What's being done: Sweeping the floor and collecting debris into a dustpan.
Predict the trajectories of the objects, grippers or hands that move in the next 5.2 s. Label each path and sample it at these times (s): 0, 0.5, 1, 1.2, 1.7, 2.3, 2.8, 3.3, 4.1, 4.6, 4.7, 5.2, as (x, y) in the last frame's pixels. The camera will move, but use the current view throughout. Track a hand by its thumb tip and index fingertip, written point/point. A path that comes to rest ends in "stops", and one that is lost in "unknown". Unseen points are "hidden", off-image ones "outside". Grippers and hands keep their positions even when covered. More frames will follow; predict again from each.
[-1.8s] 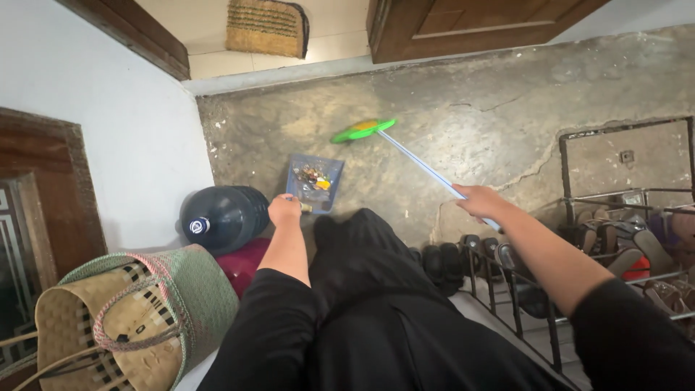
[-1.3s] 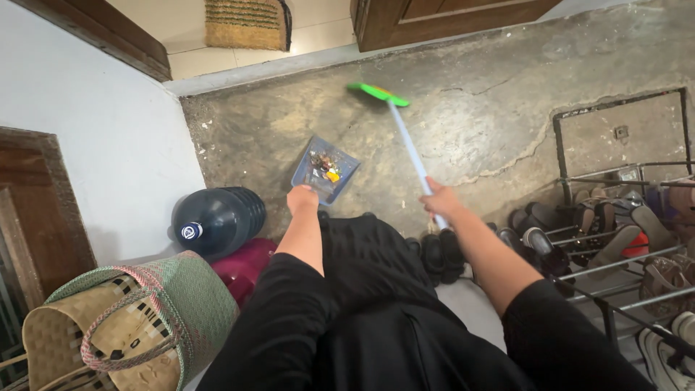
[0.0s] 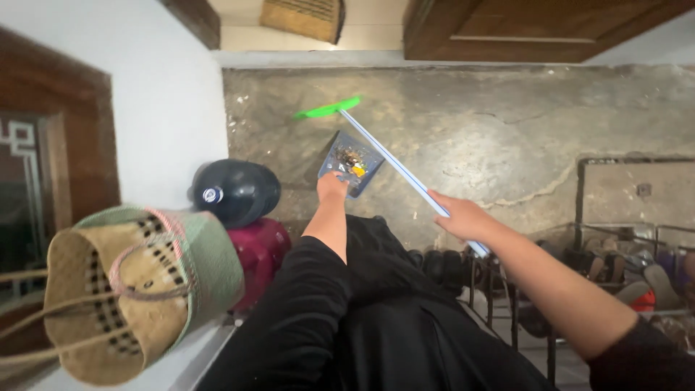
green broom with light blue handle: (374, 142) (283, 141) (347, 130) (341, 120) (356, 153) (349, 193) (323, 161) (313, 185) (272, 140) (444, 136) (472, 137) (490, 164)
blue long-handled dustpan: (352, 164) (327, 174) (319, 173) (321, 183) (315, 192) (302, 209) (304, 208) (299, 211) (305, 194) (323, 176) (328, 165) (387, 119)
left hand: (348, 182)/(341, 174) (326, 185)/(318, 179) (318, 194)/(309, 189) (312, 200)/(304, 196) (307, 219)/(301, 215) (303, 224)/(295, 218) (303, 228)/(302, 229) (300, 236)/(305, 241) (299, 235)/(296, 237) (303, 211)/(295, 209) (305, 198)/(299, 197) (353, 154)/(345, 147)
right hand: (435, 220)/(426, 187) (351, 176)/(339, 161) (413, 182)/(407, 165) (393, 170)/(389, 153) (420, 185)/(408, 170) (391, 236)/(386, 217) (390, 220)/(386, 194) (359, 221)/(353, 204) (312, 161)/(317, 162) (453, 161)/(456, 162) (473, 174)/(477, 173) (503, 190)/(505, 193)

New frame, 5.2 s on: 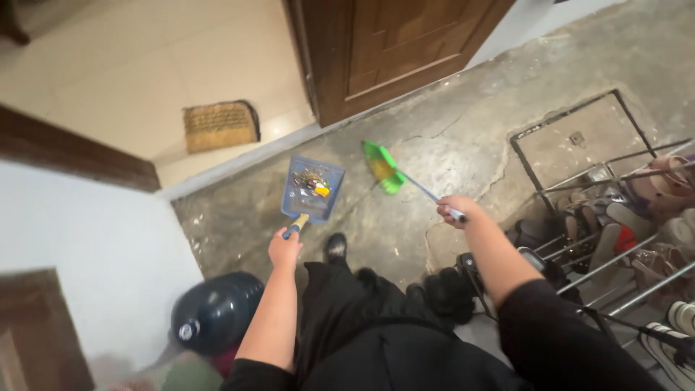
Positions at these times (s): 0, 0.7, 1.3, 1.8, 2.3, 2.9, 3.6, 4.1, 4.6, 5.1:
green broom with light blue handle: (416, 185) (466, 131) (556, 64) (584, 23) (673, 10) outside (584, 63) (570, 69) (563, 79) (558, 83)
blue long-handled dustpan: (312, 189) (406, 147) (507, 85) (532, 60) (589, 22) (607, 20) (501, 84) (479, 91) (470, 109) (477, 106)
left hand: (294, 231)/(287, 228) (374, 155)/(368, 151) (493, 68)/(485, 69) (506, 46)/(502, 48) (507, 38)/(510, 35) (542, 29)/(543, 29) (469, 91)/(467, 90) (474, 110)/(467, 108) (464, 127)/(456, 119) (477, 118)/(471, 104)
right hand: (438, 202)/(440, 204) (470, 155)/(469, 157) (570, 85)/(565, 88) (605, 42)/(604, 44) (693, 38)/(686, 42) outside (575, 99)/(579, 98) (568, 112)/(569, 110) (554, 105)/(554, 106) (541, 106)/(543, 106)

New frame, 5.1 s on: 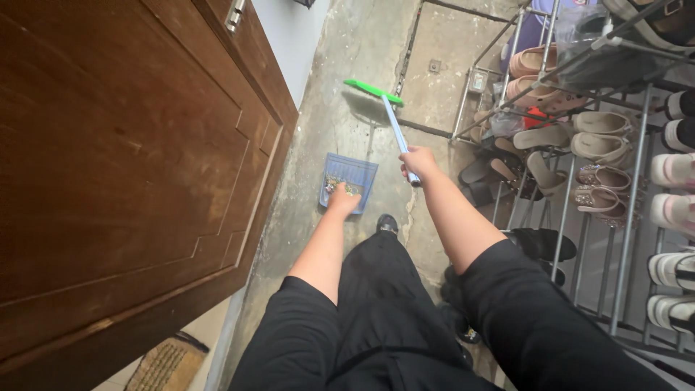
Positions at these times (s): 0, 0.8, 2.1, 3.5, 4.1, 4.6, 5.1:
green broom with light blue handle: (393, 122) (405, 154) (403, 119) (399, 245) (379, 174) (378, 271) (429, 304)
blue long-handled dustpan: (349, 181) (350, 182) (350, 193) (337, 230) (334, 270) (335, 323) (342, 330)
left hand: (359, 196)/(342, 181) (381, 195)/(369, 164) (360, 210)/(353, 209) (344, 247)/(340, 245) (335, 305)/(332, 298) (327, 351)/(325, 343) (343, 357)/(339, 351)
right hand: (400, 157)/(401, 148) (434, 189)/(428, 178) (412, 153)/(410, 147) (450, 285)/(443, 268) (389, 210)/(392, 203) (443, 310)/(431, 295) (472, 367)/(470, 344)

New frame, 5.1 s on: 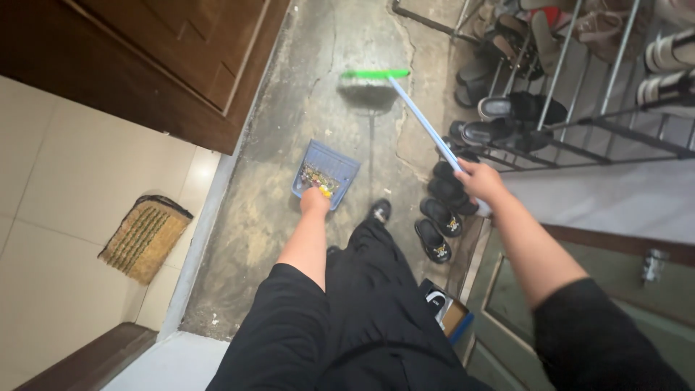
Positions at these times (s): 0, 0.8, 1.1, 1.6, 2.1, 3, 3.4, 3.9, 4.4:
green broom with light blue handle: (418, 116) (396, 186) (422, 149) (364, 223) (370, 166) (359, 147) (327, 112) outside outside
blue long-handled dustpan: (326, 175) (328, 180) (324, 195) (316, 206) (297, 219) (293, 39) outside outside outside
left hand: (326, 200)/(321, 197) (325, 204)/(321, 203) (318, 218)/(314, 216) (314, 228)/(312, 226) (283, 260)/(281, 250) (283, 101)/(282, 86) outside outside outside
right hand: (455, 175)/(455, 159) (459, 250)/(449, 225) (442, 208)/(446, 187) (392, 261)/(387, 247) (412, 198)/(405, 181) (402, 142)/(400, 145) (372, 96)/(378, 98) outside outside

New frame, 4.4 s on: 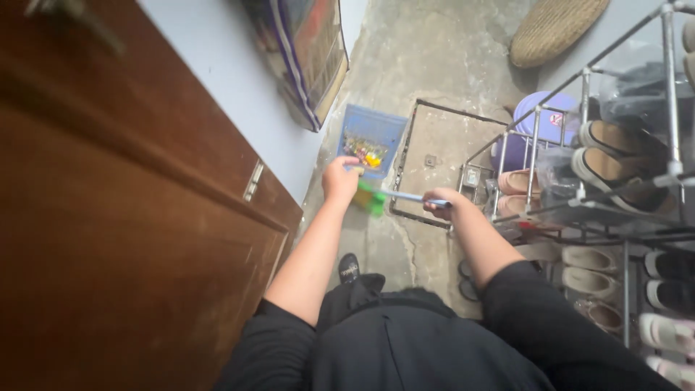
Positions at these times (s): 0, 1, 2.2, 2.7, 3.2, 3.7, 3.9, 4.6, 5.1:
green broom with light blue handle: (397, 195) (434, 32) outside outside outside outside outside outside outside
blue long-handled dustpan: (371, 141) outside outside outside outside outside outside outside outside
left hand: (356, 169)/(354, 160) outside outside outside outside outside outside outside outside
right hand: (422, 198)/(423, 203) (435, 53)/(433, 55) outside outside outside outside outside outside outside

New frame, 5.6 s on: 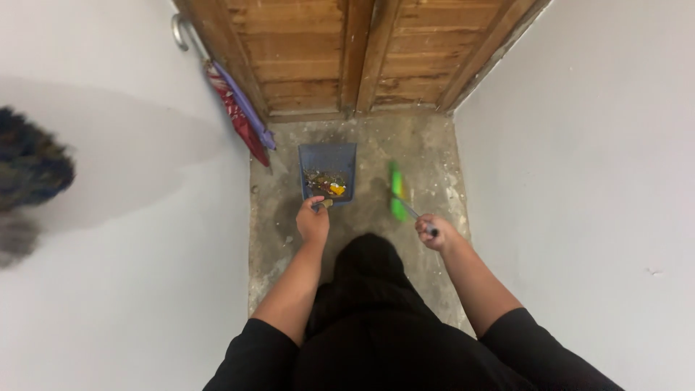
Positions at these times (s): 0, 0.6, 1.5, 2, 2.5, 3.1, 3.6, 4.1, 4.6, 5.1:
green broom with light blue handle: (409, 207) (465, 137) (367, 138) (353, 134) (314, 150) (333, 182) (338, 154) (317, 130) (309, 110) (289, 92)
blue long-handled dustpan: (327, 173) (362, 126) (289, 171) (273, 193) (267, 210) (262, 246) (266, 225) (266, 184) (255, 160) (257, 159)
left hand: (320, 206)/(320, 198) (352, 161)/(351, 155) (297, 207)/(294, 202) (282, 232)/(281, 225) (277, 253)/(274, 246) (270, 288)/(269, 277) (265, 247)/(270, 240) (251, 194)/(256, 190) (234, 162)/(229, 164) (231, 158)/(226, 154)
right hand: (422, 217)/(424, 219) (456, 150)/(456, 153) (356, 149)/(360, 152) (355, 152)/(357, 153) (334, 164)/(339, 167) (350, 173)/(352, 173) (363, 156)/(365, 156) (341, 120)/(343, 123) (328, 100)/(330, 104) (306, 64)/(299, 82)

